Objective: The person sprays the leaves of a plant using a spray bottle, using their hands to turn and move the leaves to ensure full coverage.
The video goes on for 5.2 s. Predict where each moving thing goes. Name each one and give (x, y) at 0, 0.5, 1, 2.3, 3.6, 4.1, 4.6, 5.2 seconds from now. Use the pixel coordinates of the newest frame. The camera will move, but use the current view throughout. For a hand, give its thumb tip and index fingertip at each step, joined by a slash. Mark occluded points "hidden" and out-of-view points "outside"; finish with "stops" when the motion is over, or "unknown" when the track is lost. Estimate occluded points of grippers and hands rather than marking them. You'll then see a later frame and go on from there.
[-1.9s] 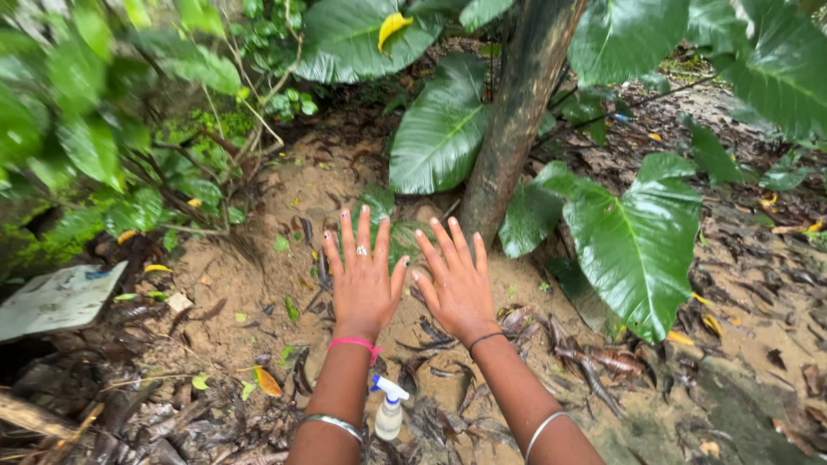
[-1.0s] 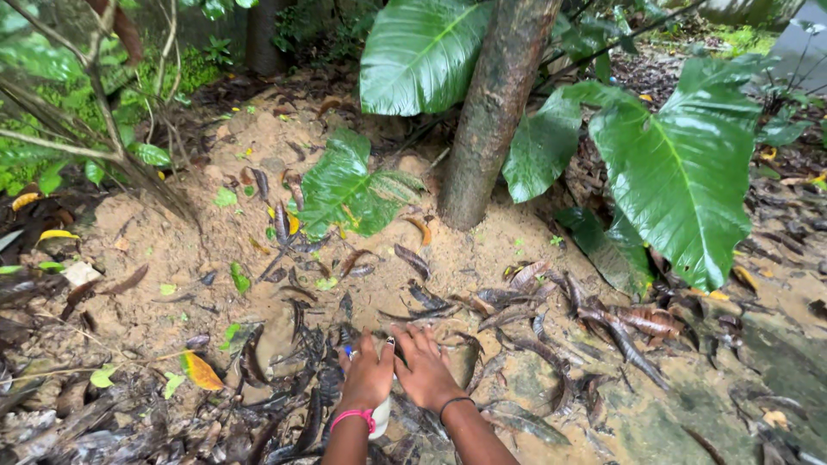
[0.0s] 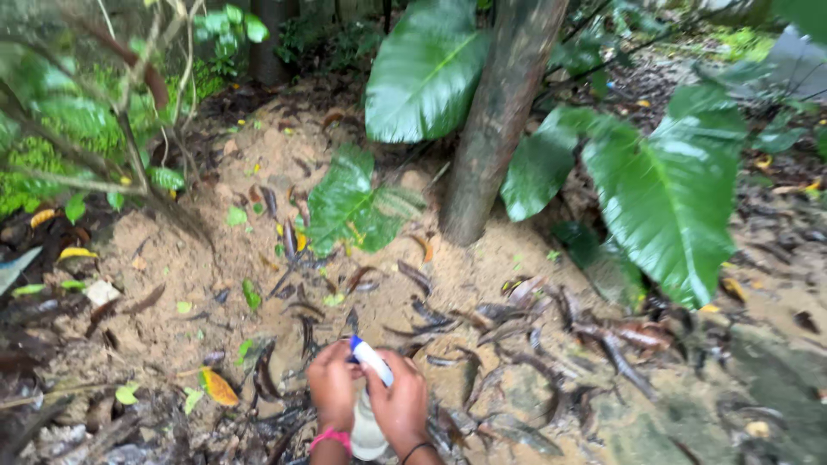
clear spray bottle with white and blue nozzle: (368, 407) (325, 313) hidden hidden hidden hidden hidden hidden
left hand: (343, 346)/(350, 340) (318, 246)/(342, 236) outside unknown
right hand: (369, 367)/(375, 357) (361, 249)/(373, 234) outside unknown

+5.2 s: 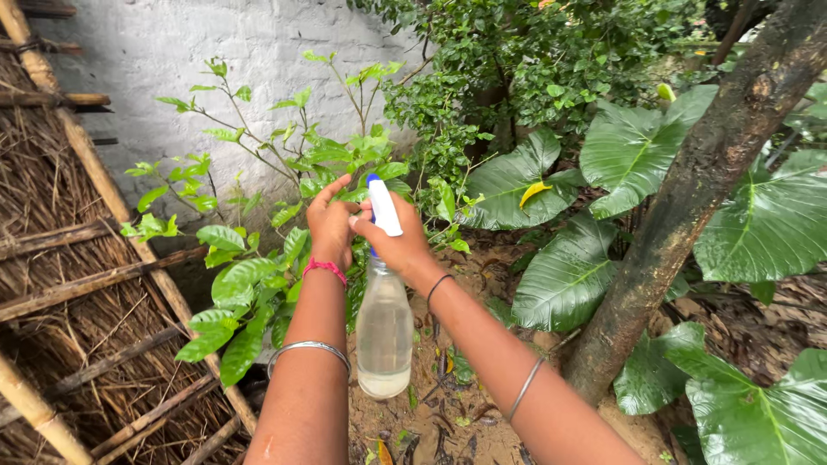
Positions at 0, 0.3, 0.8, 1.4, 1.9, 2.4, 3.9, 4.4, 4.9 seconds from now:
clear spray bottle with white and blue nozzle: (384, 297) (385, 303) (365, 310) (364, 325) (359, 326) (363, 324) (368, 312) (375, 309) (378, 289)
left hand: (354, 208)/(348, 176) (350, 205)/(352, 177) (352, 212)/(359, 184) (347, 217)/(348, 187) (343, 205)/(348, 195) (335, 210)/(341, 192) (341, 202)/(341, 187) (343, 192)/(343, 184) (341, 182)/(340, 179)
right hand: (357, 225)/(366, 211) (360, 221)/(372, 216) (350, 226)/(351, 222) (338, 238)/(345, 232) (331, 246)/(339, 239) (334, 244)/(341, 236) (346, 226)/(354, 212) (343, 221)/(359, 213) (341, 189)/(351, 192)

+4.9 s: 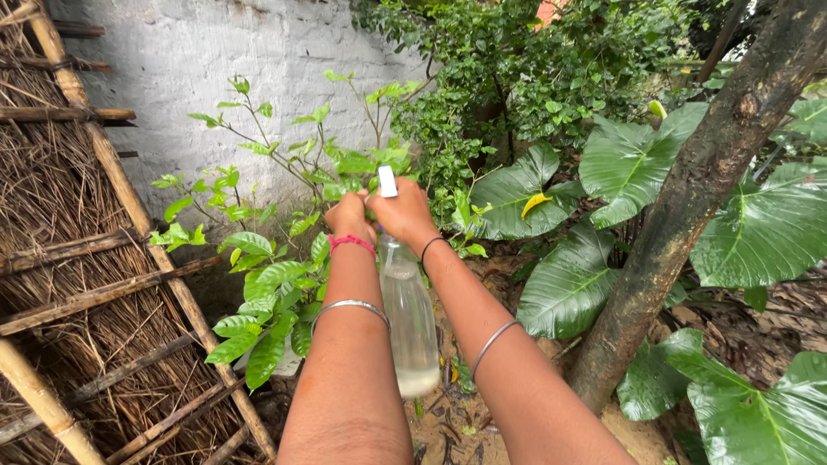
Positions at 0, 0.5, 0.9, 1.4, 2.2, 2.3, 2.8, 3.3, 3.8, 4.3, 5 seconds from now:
clear spray bottle with white and blue nozzle: (404, 292) (398, 295) (397, 302) (398, 317) (410, 333) (410, 326) (406, 338) (396, 344) (400, 344) stops
leafy light-green plant branch: (368, 168) (370, 172) (372, 176) (383, 190) (389, 200) (392, 196) (387, 202) (377, 200) (379, 206) (378, 203) (374, 201)
left hand: (364, 192)/(363, 190) (361, 196)/(365, 189) (357, 206)/(353, 198) (354, 216)/(348, 217) (379, 245)/(374, 242) (385, 237)/(381, 238) (374, 235)/(381, 237) (366, 232)/(375, 231) (371, 240)/(378, 241) (373, 244)/(380, 247) (379, 237)/(391, 237)
right hand: (371, 199)/(379, 202) (364, 205)/(378, 201) (370, 220)/(378, 215) (367, 243)/(374, 238) (388, 261)/(398, 252) (390, 258)/(402, 250) (379, 263)/(390, 256) (372, 280)/(376, 269) (377, 275)/(381, 266) (376, 281)/(382, 272) (378, 281)/(387, 266)

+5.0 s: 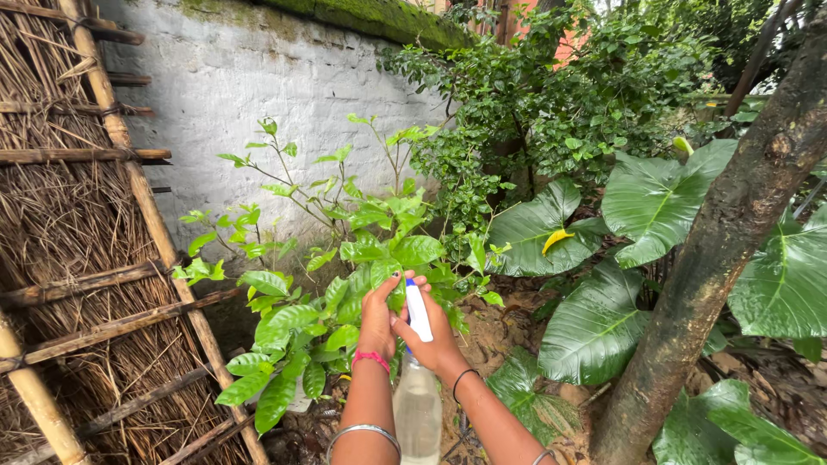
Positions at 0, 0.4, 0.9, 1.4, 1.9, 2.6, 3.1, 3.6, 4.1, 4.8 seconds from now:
clear spray bottle with white and blue nozzle: (417, 385) (429, 365) (447, 355) (442, 382) (445, 384) (443, 376) (440, 374) (447, 379) (448, 389) (440, 394)
leafy light-green plant branch: (390, 239) (380, 234) (375, 247) (394, 255) (402, 263) (407, 261) (393, 251) (391, 249) (403, 255) (408, 267)
left hand: (395, 275)/(407, 275) (358, 273)/(383, 269) (413, 285)/(392, 288) (424, 287)/(421, 288) (430, 294)/(435, 297) (431, 293)/(438, 299) (426, 291)/(434, 300) (428, 284)/(439, 291) (429, 288)/(437, 294) (435, 298)/(439, 300)
right hand: (393, 322)/(403, 306) (410, 309)/(419, 298) (423, 316)/(431, 310) (426, 319)/(434, 316) (431, 314)/(435, 316) (426, 317)/(432, 316) (423, 321)/(430, 316) (435, 326)/(438, 319) (436, 332)/(440, 323) (424, 329)/(436, 327)

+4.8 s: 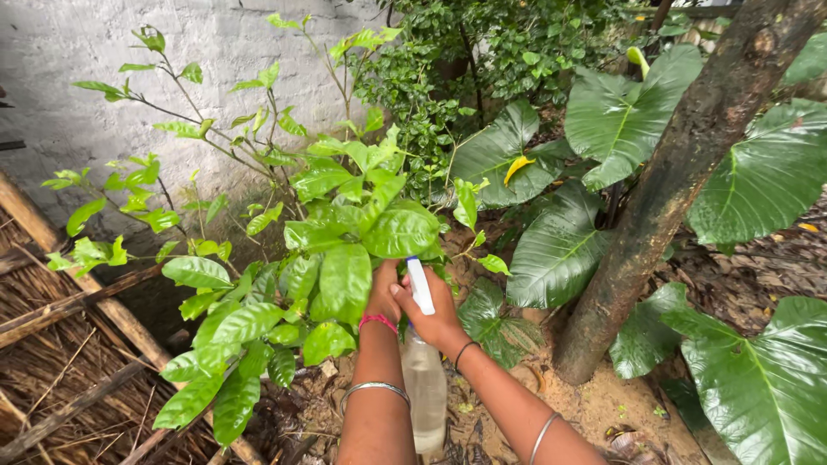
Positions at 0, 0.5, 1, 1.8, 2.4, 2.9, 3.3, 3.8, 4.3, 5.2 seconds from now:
clear spray bottle with white and blue nozzle: (421, 362) (425, 368) (429, 369) (430, 362) (431, 372) (432, 379) (429, 388) (430, 395) (434, 396) (410, 382)
leafy light-green plant branch: (362, 217) (343, 227) (357, 224) (345, 230) (354, 232) (348, 254) (359, 263) (346, 258) (335, 251) (320, 181)
left hand: (398, 249)/(401, 251) (396, 260)/(391, 260) (400, 257)/(399, 256) (399, 265)/(402, 265) (402, 264)/(402, 264) (401, 282)/(407, 282) (393, 285)/(400, 278) (391, 288)/(398, 292) (387, 290)/(402, 286) (249, 197)/(285, 195)
right hand: (395, 291)/(407, 287) (396, 304)/(405, 297) (403, 302)/(410, 296) (408, 298)/(414, 288) (411, 307)/(415, 295) (411, 311)/(416, 304) (409, 323)/(413, 313) (404, 331)/(410, 324) (408, 331)/(414, 323) (380, 299)/(379, 291)

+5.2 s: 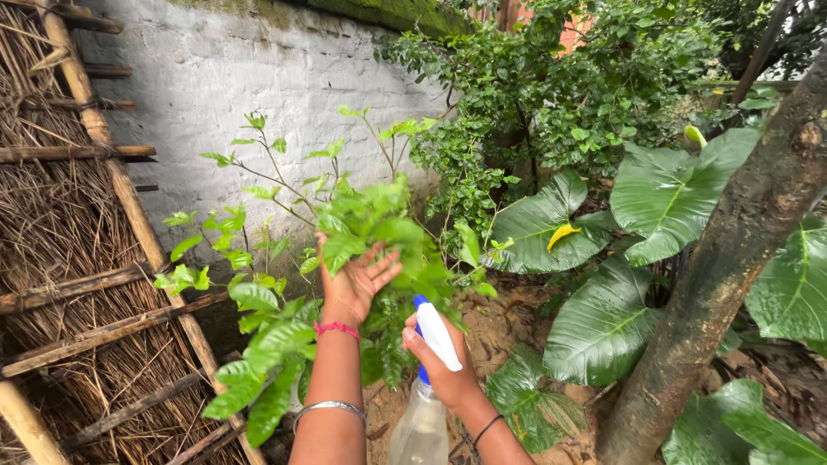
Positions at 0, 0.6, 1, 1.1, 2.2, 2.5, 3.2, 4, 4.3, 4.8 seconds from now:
clear spray bottle with white and blue nozzle: (423, 413) (431, 412) (447, 463) outside outside outside outside outside outside outside
leafy light-green plant branch: (372, 230) (408, 239) (417, 267) (412, 273) (422, 328) (414, 337) (419, 330) (418, 299) (417, 284) (416, 278)
left hand: (315, 238)/(344, 239) (384, 260)/(411, 260) (401, 291)/(412, 288) (399, 294)/(409, 293) (414, 362)/(428, 376) (408, 372)/(419, 385) (405, 363)/(425, 376) (415, 327)/(425, 338) (420, 307)/(428, 316) (426, 313)/(445, 316)
right hand: (406, 334)/(407, 328) (409, 337)/(411, 329) (426, 375)/(428, 365) (430, 378)/(433, 369) (413, 437)/(421, 431) (412, 454)/(421, 443) outside/(424, 436) (424, 413)/(429, 404) (425, 396)/(433, 388) (432, 395)/(438, 385)

